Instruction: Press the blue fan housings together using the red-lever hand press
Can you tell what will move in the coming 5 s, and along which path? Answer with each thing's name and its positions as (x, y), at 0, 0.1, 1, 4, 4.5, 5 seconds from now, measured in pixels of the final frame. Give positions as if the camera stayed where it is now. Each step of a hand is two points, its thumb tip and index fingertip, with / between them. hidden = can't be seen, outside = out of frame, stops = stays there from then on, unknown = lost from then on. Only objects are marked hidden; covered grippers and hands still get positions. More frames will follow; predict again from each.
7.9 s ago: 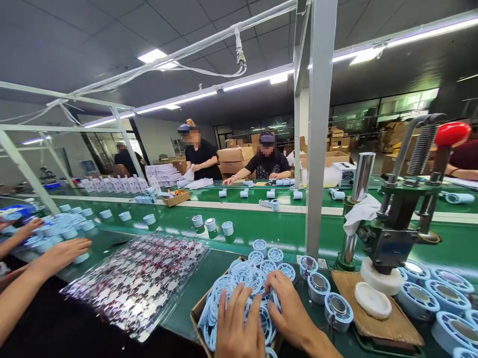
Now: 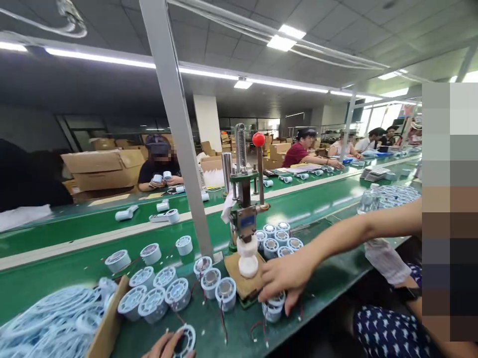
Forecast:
right hand: (271, 241)/(273, 252) (268, 254)/(272, 265) (278, 302)/(270, 295) unknown

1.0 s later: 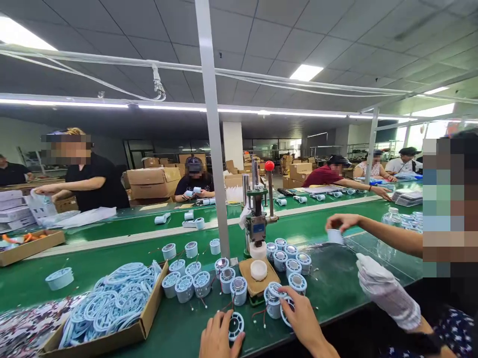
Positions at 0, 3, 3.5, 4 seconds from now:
left hand: (235, 329)/(234, 311) (175, 266)/(177, 259) (235, 297)/(241, 278) (203, 296)/(207, 279)

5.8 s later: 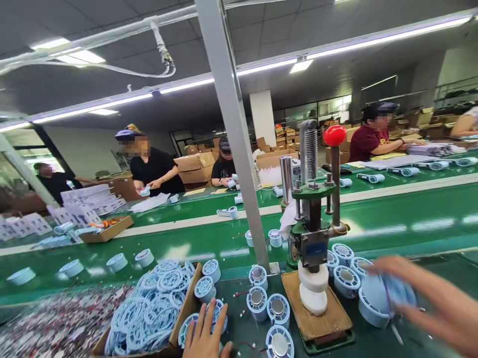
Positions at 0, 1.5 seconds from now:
blue fan housing: (279, 344) outside
right hand: (367, 288)/(353, 268) outside

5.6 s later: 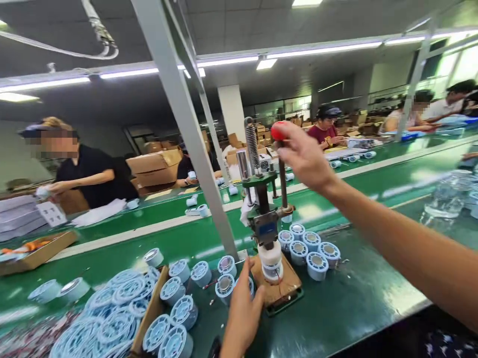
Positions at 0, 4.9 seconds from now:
red-knob press lever: (279, 131) (274, 139)
left hand: (262, 285)/(251, 258) (287, 280)/(276, 256)
right hand: (288, 155)/(280, 133) (273, 126)/(264, 142)

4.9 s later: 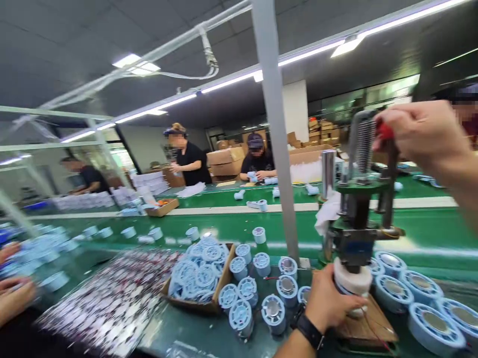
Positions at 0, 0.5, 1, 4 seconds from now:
red-knob press lever: (386, 129) (390, 128) (393, 126) (389, 119)

